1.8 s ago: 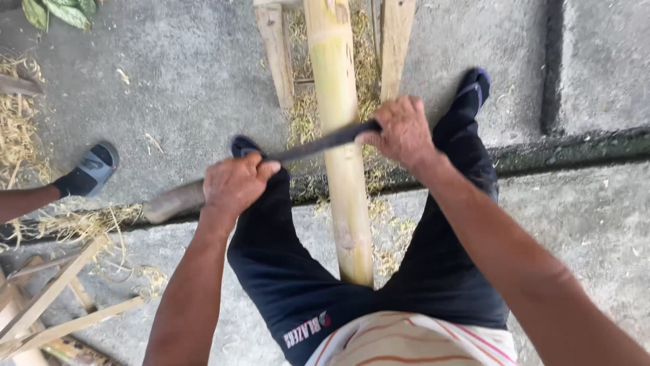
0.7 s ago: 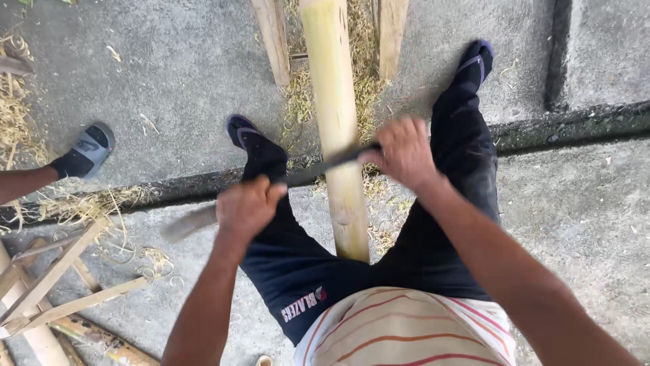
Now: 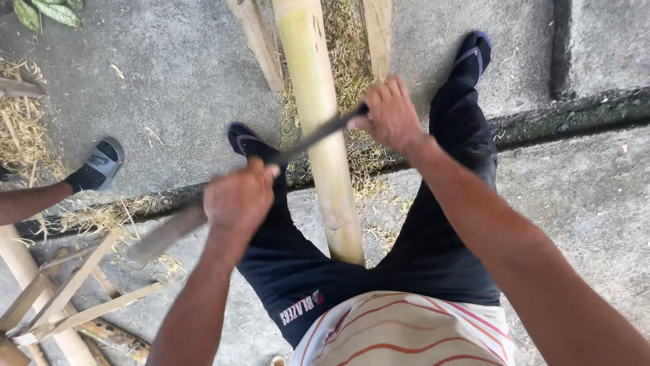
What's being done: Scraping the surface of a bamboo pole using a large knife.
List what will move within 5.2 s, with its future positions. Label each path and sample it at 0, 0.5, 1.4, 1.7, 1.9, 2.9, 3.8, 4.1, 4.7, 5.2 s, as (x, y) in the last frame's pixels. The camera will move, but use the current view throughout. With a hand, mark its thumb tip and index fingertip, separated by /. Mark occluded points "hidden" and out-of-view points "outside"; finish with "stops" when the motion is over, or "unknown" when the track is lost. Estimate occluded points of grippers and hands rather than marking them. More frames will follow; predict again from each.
large knife with wooden handle: (276, 164) (292, 214) (294, 193) (300, 189) (295, 208) (261, 218) (280, 206) (281, 195) (295, 192) (297, 181)
long pale bamboo pole: (303, 36) (303, 36) (303, 36) (303, 36) (303, 36) (303, 36) (320, 75) (327, 70) (344, 98) (352, 74)
left hand: (276, 169)/(257, 180) (293, 216)/(277, 225) (288, 205)/(278, 205) (291, 202)/(281, 199) (288, 216)/(277, 213) (270, 239)/(268, 252) (287, 225)/(281, 237) (288, 215)/(287, 223) (295, 193)/(290, 204) (299, 201)/(294, 212)
right hand: (348, 129)/(367, 103) (367, 184)/(383, 161) (362, 195)/(381, 173) (364, 192)/(386, 175) (374, 201)/(391, 184) outside (331, 214)/(335, 195) (348, 242)/(342, 220) (365, 241)/(390, 206) (366, 231)/(391, 194)

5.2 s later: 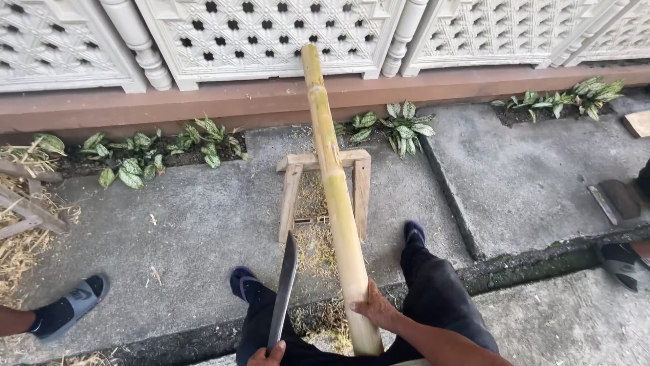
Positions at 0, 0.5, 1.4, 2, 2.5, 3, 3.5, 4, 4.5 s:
large knife with wooden handle: (278, 317) (276, 318) (278, 320) (274, 297) (269, 286) (266, 289) (294, 242) (313, 290) (321, 292)
long pale bamboo pole: (336, 193) (332, 182) (327, 200) (327, 194) (325, 190) (332, 190) (334, 185) (323, 189) (323, 189)
left hand: (278, 339)/(271, 355) (274, 344)/(271, 359) (279, 336)/(275, 352) (277, 304)/(271, 320) (272, 293)/(265, 307) (268, 298)/(265, 311) (300, 275)/(298, 274) (307, 305)/(302, 299) (303, 300)/(291, 290)
right hand: (349, 307)/(363, 285) (345, 300)/(361, 267) (338, 278)/(359, 265) (338, 289)/(360, 267) (350, 314)/(365, 302) (359, 314)/(355, 289) (356, 307)/(360, 276) (379, 258)/(370, 265) (392, 255)/(386, 262)

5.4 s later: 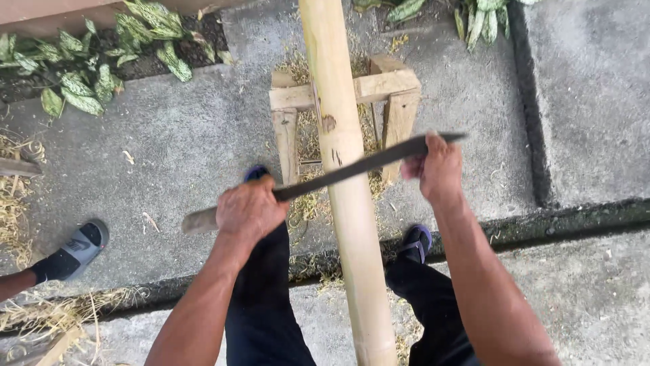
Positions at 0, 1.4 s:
large knife with wooden handle: (320, 182) (324, 147)
left hand: (284, 198)/(269, 192) (290, 170)/(273, 168)
right hand: (435, 131)/(415, 140) (438, 97)/(418, 113)

